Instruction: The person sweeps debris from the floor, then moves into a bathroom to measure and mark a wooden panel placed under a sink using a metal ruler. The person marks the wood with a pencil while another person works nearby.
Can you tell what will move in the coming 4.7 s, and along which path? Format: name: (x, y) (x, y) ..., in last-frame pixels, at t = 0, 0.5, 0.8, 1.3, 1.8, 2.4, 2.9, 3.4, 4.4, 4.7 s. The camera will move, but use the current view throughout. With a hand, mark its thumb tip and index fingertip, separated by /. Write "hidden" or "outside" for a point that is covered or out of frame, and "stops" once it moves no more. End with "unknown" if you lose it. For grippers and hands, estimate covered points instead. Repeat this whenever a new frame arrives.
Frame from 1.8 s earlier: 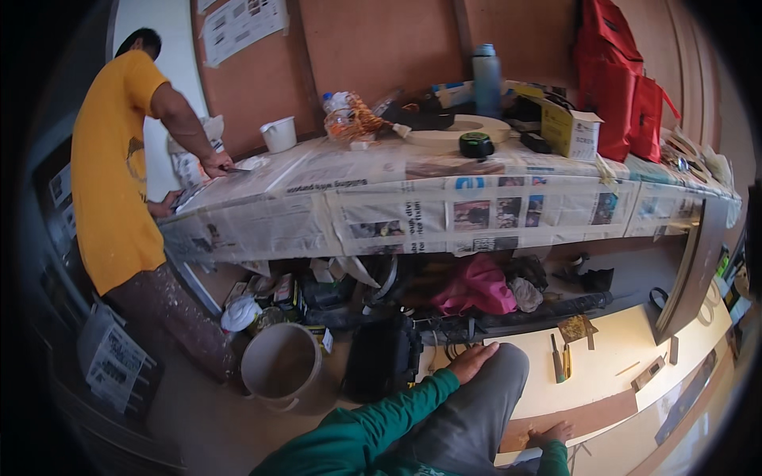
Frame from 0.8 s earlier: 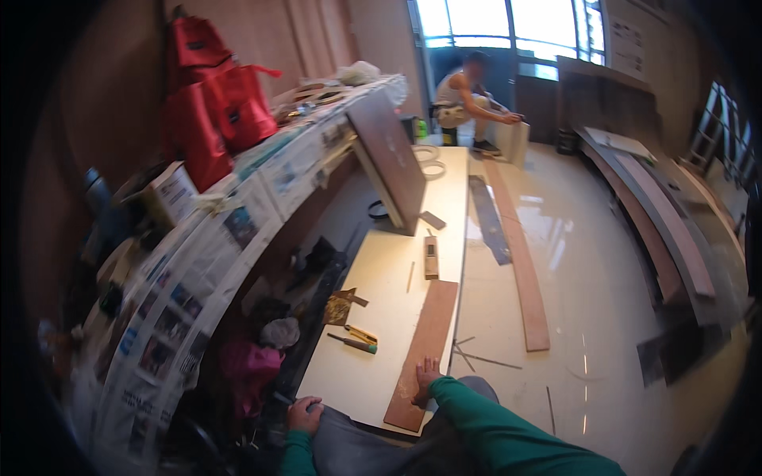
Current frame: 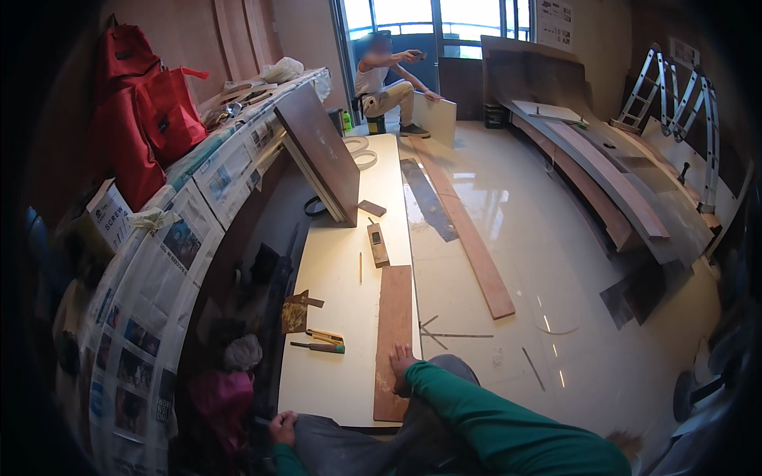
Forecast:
left hand: (293, 416)/(291, 413) (293, 418)/(291, 415) (300, 419)/(296, 418) (345, 458)/(344, 462) (326, 454)/(326, 452) (433, 408)/(430, 409) (430, 361)/(401, 365) (661, 277)/(652, 282) unknown

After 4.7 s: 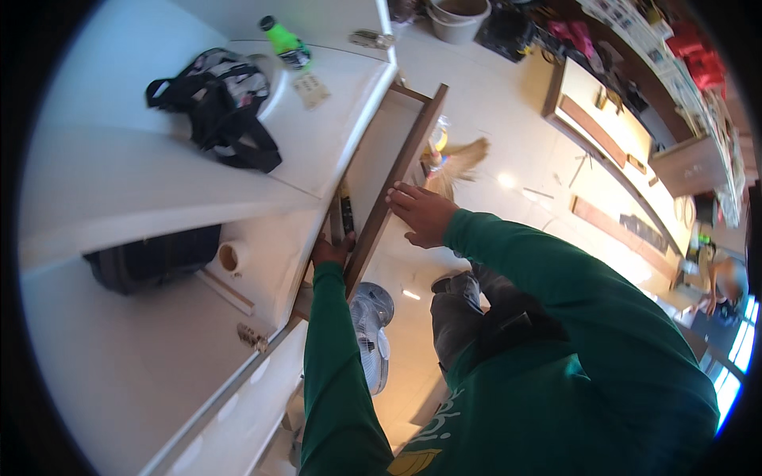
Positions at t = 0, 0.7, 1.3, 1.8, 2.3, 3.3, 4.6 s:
brown wooden drawer: (387, 184) (393, 180) (396, 170) (388, 170) stops
hammer with yellow and black handle: (346, 212) (339, 207) (339, 209) (355, 194) (341, 218) (514, 200) (662, 198)
steel ruler: (336, 220) hidden hidden hidden hidden (567, 201) hidden
left hand: (349, 237)/(324, 237) (339, 243)/(323, 219) (345, 250)/(332, 244) (352, 247)/(346, 240) (327, 248)/(311, 240) (374, 270)/(388, 268) (433, 144)/(423, 151)
right hand: (413, 231)/(392, 201) (406, 234)/(383, 202) (375, 229)/(367, 210) (364, 231)/(365, 220) (343, 203)/(350, 197) (648, 187)/(633, 179) (638, 192)/(626, 203)

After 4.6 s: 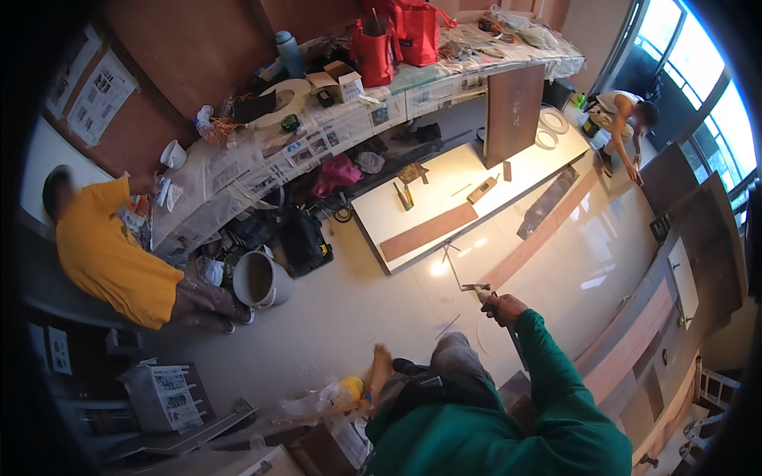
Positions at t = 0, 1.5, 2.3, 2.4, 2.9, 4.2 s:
brown wooden drawer: (319, 452) (319, 452) outside outside outside outside
steel ruler: hidden hidden hidden hidden (555, 362) outside
left hand: (342, 438)/(344, 442) (463, 366)/(462, 365) (583, 334)/(581, 328) (567, 351)/(567, 343) (554, 363)/(553, 355) outside
right hand: (482, 300)/(484, 315) (343, 244)/(341, 244) (339, 454)/(338, 454) (332, 453)/(329, 453) (311, 440)/(312, 438) unknown

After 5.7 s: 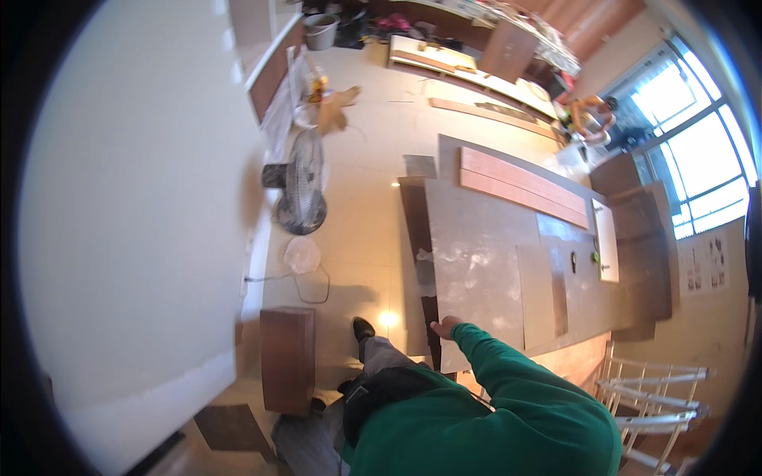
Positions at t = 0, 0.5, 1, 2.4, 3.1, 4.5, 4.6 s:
steel ruler: hidden hidden hidden outside (127, 453) (59, 362) (63, 359)
right hand: (428, 322)/(444, 330) (414, 323)/(426, 331) (431, 326)/(438, 334) (278, 327)/(274, 317) (191, 414)/(182, 404) (66, 375)/(70, 377) (70, 374)/(74, 373)

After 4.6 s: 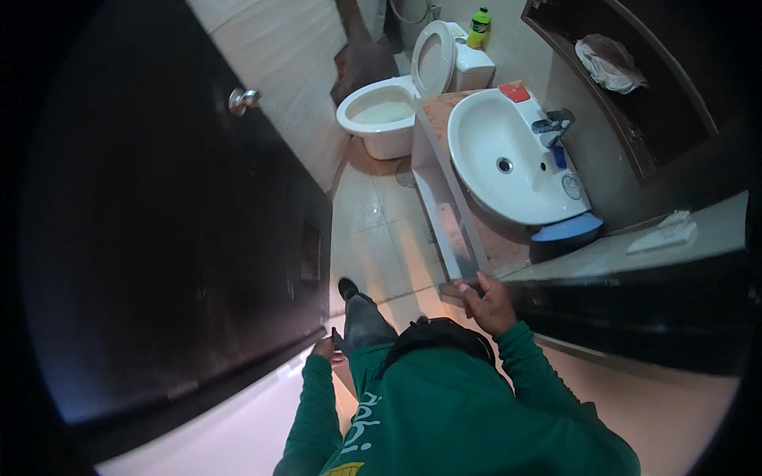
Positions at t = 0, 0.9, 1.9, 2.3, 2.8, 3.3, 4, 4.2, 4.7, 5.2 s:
steel ruler: (458, 248) (439, 92) (389, 261) (401, 254) (413, 217) (420, 136) (412, 106) (398, 106) (395, 125) (403, 126)
left hand: (333, 335)/(341, 342) (413, 140)/(417, 150) (393, 107)/(384, 114) (401, 101)/(396, 111) (392, 117)/(394, 121) (403, 139)/(405, 149) (410, 135)/(413, 144) (403, 131)/(410, 141) (388, 130)/(392, 137) (394, 124)/(397, 132)
right hand: (459, 288)/(457, 289) (441, 107)/(434, 116) (370, 254)/(370, 249) (370, 261)/(366, 271) (392, 225)/(390, 235) (401, 141)/(421, 142) (415, 110)/(426, 105) (404, 111)/(408, 100) (388, 113)/(396, 103) (403, 125)/(411, 113)

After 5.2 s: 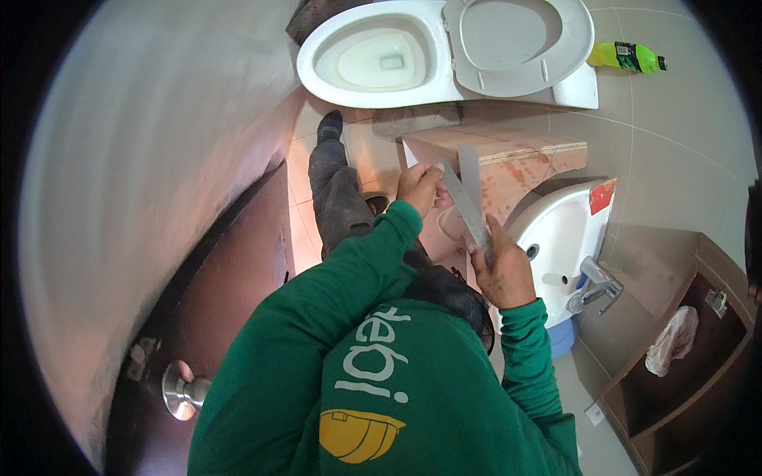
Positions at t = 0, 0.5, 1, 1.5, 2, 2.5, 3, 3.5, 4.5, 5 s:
steel ruler: (464, 211) (456, 188) (447, 199) (450, 181) (459, 179) (457, 185) (454, 189) (453, 193) (570, 258) (535, 300)
left hand: (441, 166)/(441, 175) (427, 149)/(432, 154) (433, 151)/(430, 148) (441, 149)/(447, 150) (455, 158)/(454, 153) (460, 154)/(459, 151) (464, 159)/(458, 175) (462, 162)/(462, 174) (462, 163)/(455, 140) (286, 180)/(280, 171)
right hand: (477, 253)/(489, 219) (479, 232)/(475, 204) (468, 240)/(468, 218) (450, 190)/(429, 196) (454, 179)/(439, 185) (452, 176)/(433, 178) (449, 178)/(430, 183) (446, 178)/(427, 183) (534, 295)/(514, 311) (505, 321)/(506, 304)

